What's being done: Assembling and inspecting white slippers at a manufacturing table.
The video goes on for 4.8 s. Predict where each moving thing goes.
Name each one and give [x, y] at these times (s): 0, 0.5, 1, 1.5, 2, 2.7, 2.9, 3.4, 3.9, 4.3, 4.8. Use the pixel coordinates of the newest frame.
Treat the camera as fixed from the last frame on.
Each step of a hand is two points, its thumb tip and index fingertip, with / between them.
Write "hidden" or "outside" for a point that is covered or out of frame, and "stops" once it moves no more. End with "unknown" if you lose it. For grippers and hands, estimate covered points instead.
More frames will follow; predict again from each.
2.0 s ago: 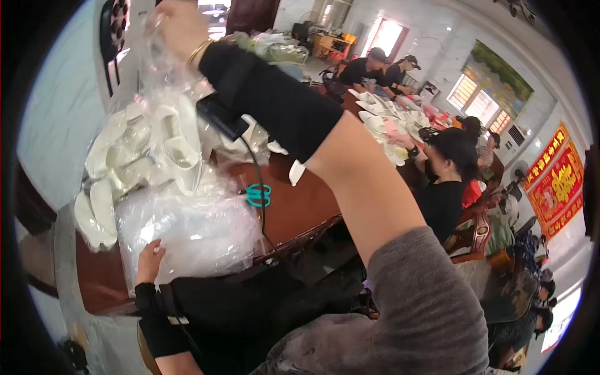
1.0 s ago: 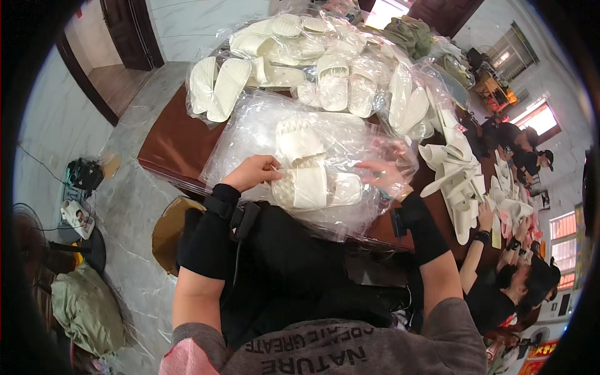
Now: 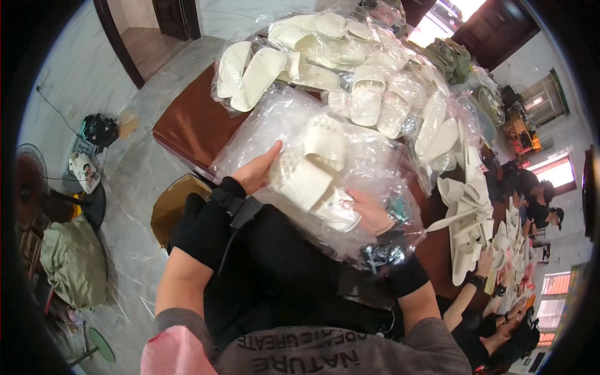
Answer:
pair of white slippers: [319, 176] [328, 167] [326, 165] [325, 165] [312, 164] [296, 162] [293, 165] [331, 171] [292, 165] [381, 191] [327, 119]
clear plastic bag: [349, 192] [355, 195] [341, 186] [337, 174] [331, 168] [324, 163] [322, 162] [338, 172] [323, 149] [315, 158] [315, 161]
left hand: [281, 145]/[294, 158] [265, 173]/[270, 160] [233, 195]/[258, 183] [279, 121]/[284, 107] [267, 121]/[267, 117] [239, 153]/[244, 131] [274, 145]/[277, 122] [277, 141]/[279, 126] [269, 143]/[267, 122] [275, 148]/[272, 124] [267, 135]/[258, 116]
right hand: [342, 205]/[334, 192] [346, 195]/[349, 172] [342, 188]/[343, 171] [339, 195]/[342, 179] [334, 182]/[335, 168] [322, 175]/[322, 159] [318, 177]/[318, 160] [358, 194]/[361, 175] [312, 179]/[314, 161] [400, 208]/[403, 197] [358, 168]/[378, 146]

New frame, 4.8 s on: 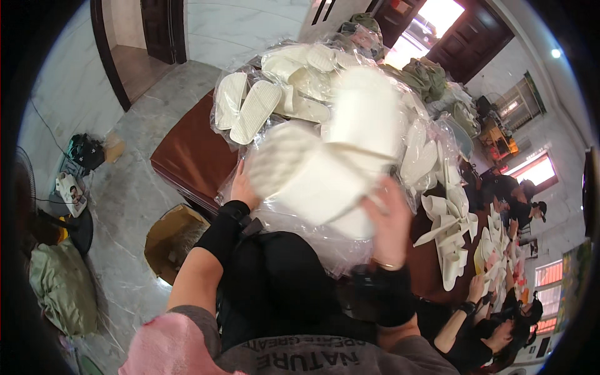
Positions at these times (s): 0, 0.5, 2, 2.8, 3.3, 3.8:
pair of white slippers: [336, 155] [329, 196] hidden hidden hidden hidden
pair of white slippers: hidden hidden hidden [463, 140] [328, 132] [269, 175]
clear plastic bag: hidden hidden [455, 151] [472, 127] [371, 135] [302, 196]
left hand: [269, 166]/[261, 147] [275, 177]/[270, 155] [272, 178]/[273, 156] [270, 177]/[267, 155] [271, 178]/[267, 157] unknown
right hand: [364, 197]/[379, 177] [341, 218]/[346, 209] [445, 168]/[455, 159] [494, 83]/[491, 84] [481, 144]/[473, 151] [368, 220]/[362, 223]

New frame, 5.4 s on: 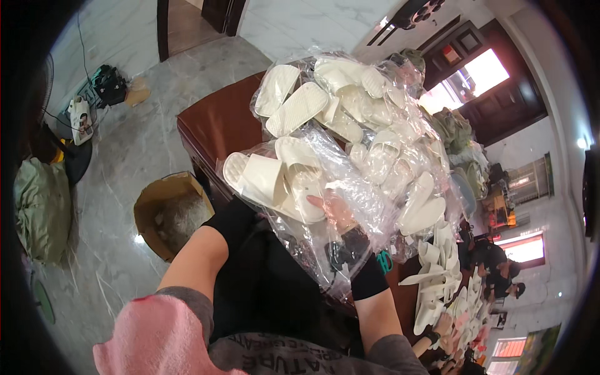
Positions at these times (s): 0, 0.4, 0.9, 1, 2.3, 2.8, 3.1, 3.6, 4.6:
pair of white slippers: [279, 178] [320, 190] [316, 199] [314, 199] [369, 213] [347, 221] [348, 222] stops
clear plastic bag: [305, 206] [339, 211] [327, 212] [325, 212] [307, 194] stops
teal-handled scissors: [383, 260] [383, 260] [383, 260] [383, 260] [383, 260] [383, 260] [383, 260] [382, 258] [368, 242]
right hand: [310, 197]/[315, 198] [350, 209]/[351, 196] [340, 215]/[339, 201] [339, 216]/[338, 202] [389, 241]/[394, 228] [360, 242]/[364, 233] [362, 244]/[366, 236] [376, 268]/[385, 258] [394, 244]/[360, 227]

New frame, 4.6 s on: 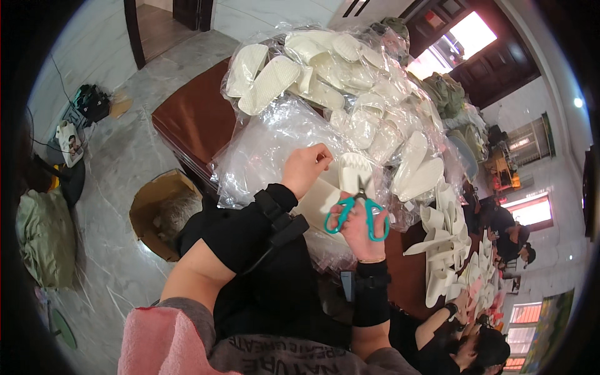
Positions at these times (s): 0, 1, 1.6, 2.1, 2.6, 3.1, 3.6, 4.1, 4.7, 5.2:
pair of white slippers: [336, 190] [336, 190] [336, 190] [340, 192] [350, 242] [361, 222] [360, 197] [335, 205] [479, 221] hidden
teal-handled scissors: [358, 210] [383, 233] [383, 240] stops
thin plastic string: [336, 167] [202, 117] hidden hidden hidden hidden hidden hidden hidden hidden
left hand: [329, 160]/[329, 159] [197, 84]/[203, 80] [146, 134]/[146, 129] [295, 174]/[297, 168] [294, 183]/[292, 174] [280, 195]/[291, 177] [290, 152]/[294, 144] [301, 146]/[314, 153] [279, 191]/[288, 165] unknown
right hand: [388, 210]/[349, 196] [383, 232]/[397, 224] [393, 224]/[398, 218] [338, 201]/[334, 197] [367, 264]/[362, 259] [364, 257]/[369, 245] [351, 230]/[359, 220] [342, 251]/[349, 241] [466, 230]/[472, 228] [393, 176]/[406, 174]

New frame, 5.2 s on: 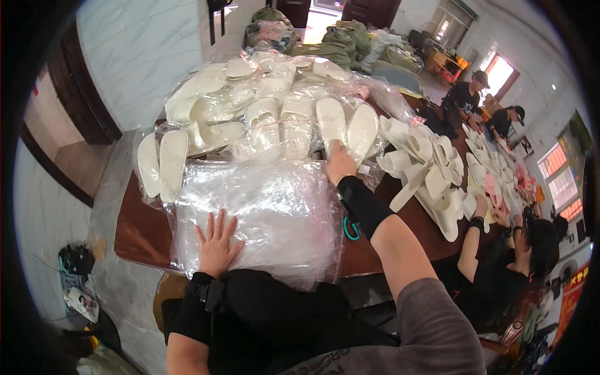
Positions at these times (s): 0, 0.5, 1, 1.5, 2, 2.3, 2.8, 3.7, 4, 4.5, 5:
pair of white slippers: [346, 129] [393, 137] [309, 198] [234, 226] [226, 237] [225, 233] [240, 227] [249, 219] [240, 213] [245, 207] [273, 208]
clear plastic bag: [349, 141] [397, 131] [335, 192] [261, 213] [257, 230] [254, 227] [271, 221] [270, 216] [266, 213] [254, 213] [254, 221]
right hand: [327, 157]/[339, 145] [429, 96]/[428, 94] [352, 71]/[336, 82] [328, 165]/[323, 165] [297, 222]/[299, 218] [293, 231]/[297, 224] [325, 208]/[318, 203] [287, 234]/[285, 214] [283, 223]/[277, 201] [286, 205]/[281, 192] [312, 204]/[311, 190]

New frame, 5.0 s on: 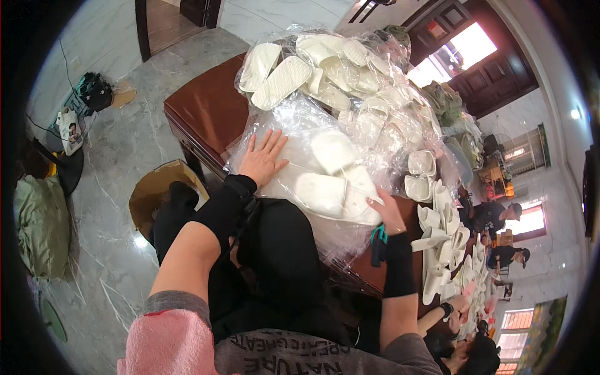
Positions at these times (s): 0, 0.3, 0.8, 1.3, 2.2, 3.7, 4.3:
pair of white slippers: [337, 180] [424, 215] [348, 193] [346, 193] [441, 217] hidden hidden
pair of white slippers in a clear bag: [381, 129] [381, 129] [381, 129] [381, 129] [381, 129] [451, 126] [310, 177]
right hand: [368, 200]/[372, 190] [436, 238]/[438, 234] [366, 220]/[369, 218] [364, 222]/[366, 219] [458, 246]/[455, 240] [488, 115]/[482, 111] [372, 200]/[368, 198]

